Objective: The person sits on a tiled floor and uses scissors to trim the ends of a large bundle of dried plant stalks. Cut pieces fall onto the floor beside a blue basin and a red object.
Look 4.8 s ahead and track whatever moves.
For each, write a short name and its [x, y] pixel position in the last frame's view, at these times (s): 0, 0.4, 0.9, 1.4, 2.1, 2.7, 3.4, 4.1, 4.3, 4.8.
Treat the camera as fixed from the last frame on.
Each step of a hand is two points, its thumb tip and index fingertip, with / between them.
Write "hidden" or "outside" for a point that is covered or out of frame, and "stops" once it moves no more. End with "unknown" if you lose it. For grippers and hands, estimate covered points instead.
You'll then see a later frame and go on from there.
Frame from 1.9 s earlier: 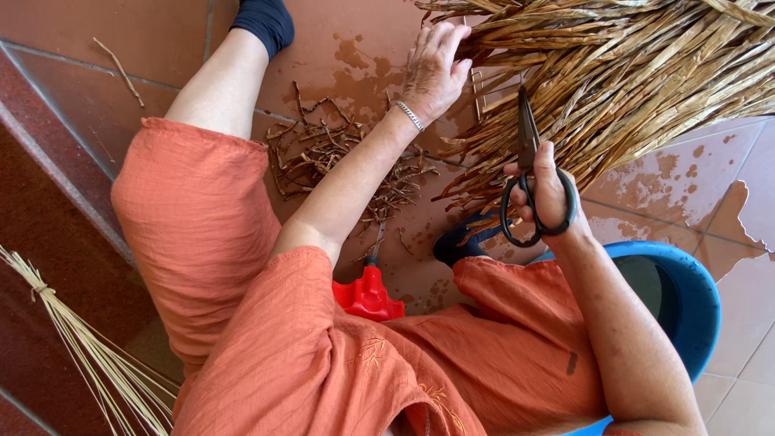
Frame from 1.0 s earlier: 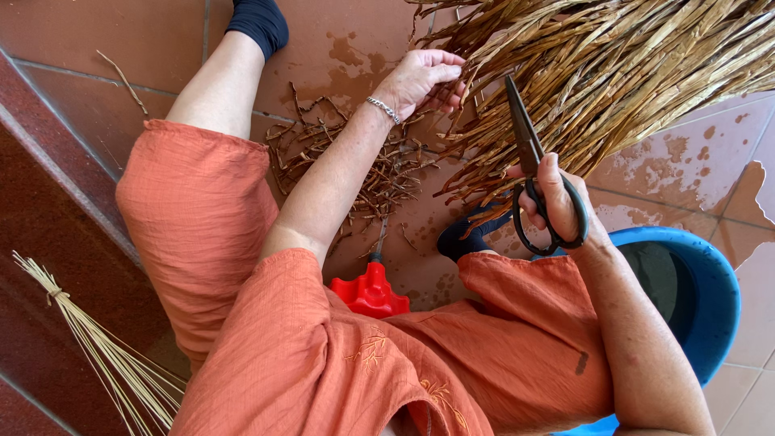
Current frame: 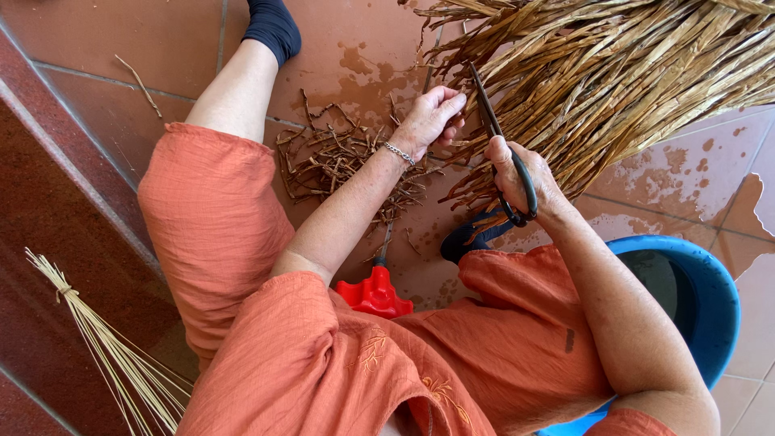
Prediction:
black-handled scissors: [500, 145] [513, 143] [537, 169] [536, 171] [511, 170] [510, 176] [492, 176] [540, 155] [545, 166] [545, 171]
dried plant stalk: hidden hidden [510, 61] [499, 68] [501, 62] [485, 76] [486, 90] hidden hidden hidden
left hand: [463, 95]/[464, 102] [457, 115]/[460, 122] [466, 92]/[471, 85] [450, 104]/[451, 100] [451, 125]/[452, 98] [417, 117]/[430, 112] [428, 135]/[428, 139] [465, 90]/[470, 72] [479, 98]/[476, 69] [503, 81]/[496, 76]
right hand: [497, 138]/[491, 162] [511, 132]/[499, 160] [543, 151]/[518, 179] [545, 153]/[518, 178] [521, 162]/[500, 184] [509, 172]/[501, 189] [486, 174]/[490, 193] [556, 138]/[517, 165] [563, 147]/[522, 174] [560, 150]/[522, 178]

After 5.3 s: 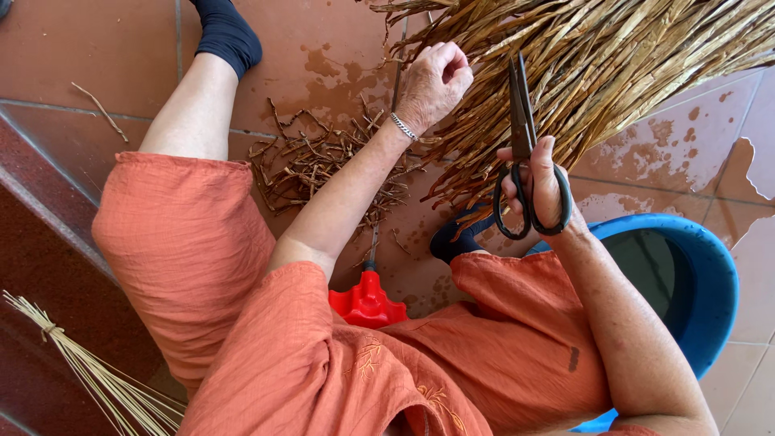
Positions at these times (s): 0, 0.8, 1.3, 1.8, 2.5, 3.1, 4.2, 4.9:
black-handled scissors: [526, 150] [523, 137] [513, 152] [514, 154] [517, 139] [514, 150] [513, 146] [503, 140]
dried plant stalk: hidden hidden [538, 21] [521, 23] hidden hidden hidden hidden
left hand: [466, 69]/[460, 73] [434, 154]/[434, 149] [501, 36]/[493, 30] [471, 33]/[472, 36] [476, 81]/[475, 83] [464, 78]/[466, 85] [463, 73]/[465, 73] [450, 105]/[450, 55]
right hand: [552, 138]/[498, 157] [546, 120]/[497, 146] [534, 133]/[490, 159] [535, 136]/[490, 160] [528, 125]/[491, 149] [537, 125]/[489, 153] [536, 137]/[487, 155] [521, 130]/[479, 150]

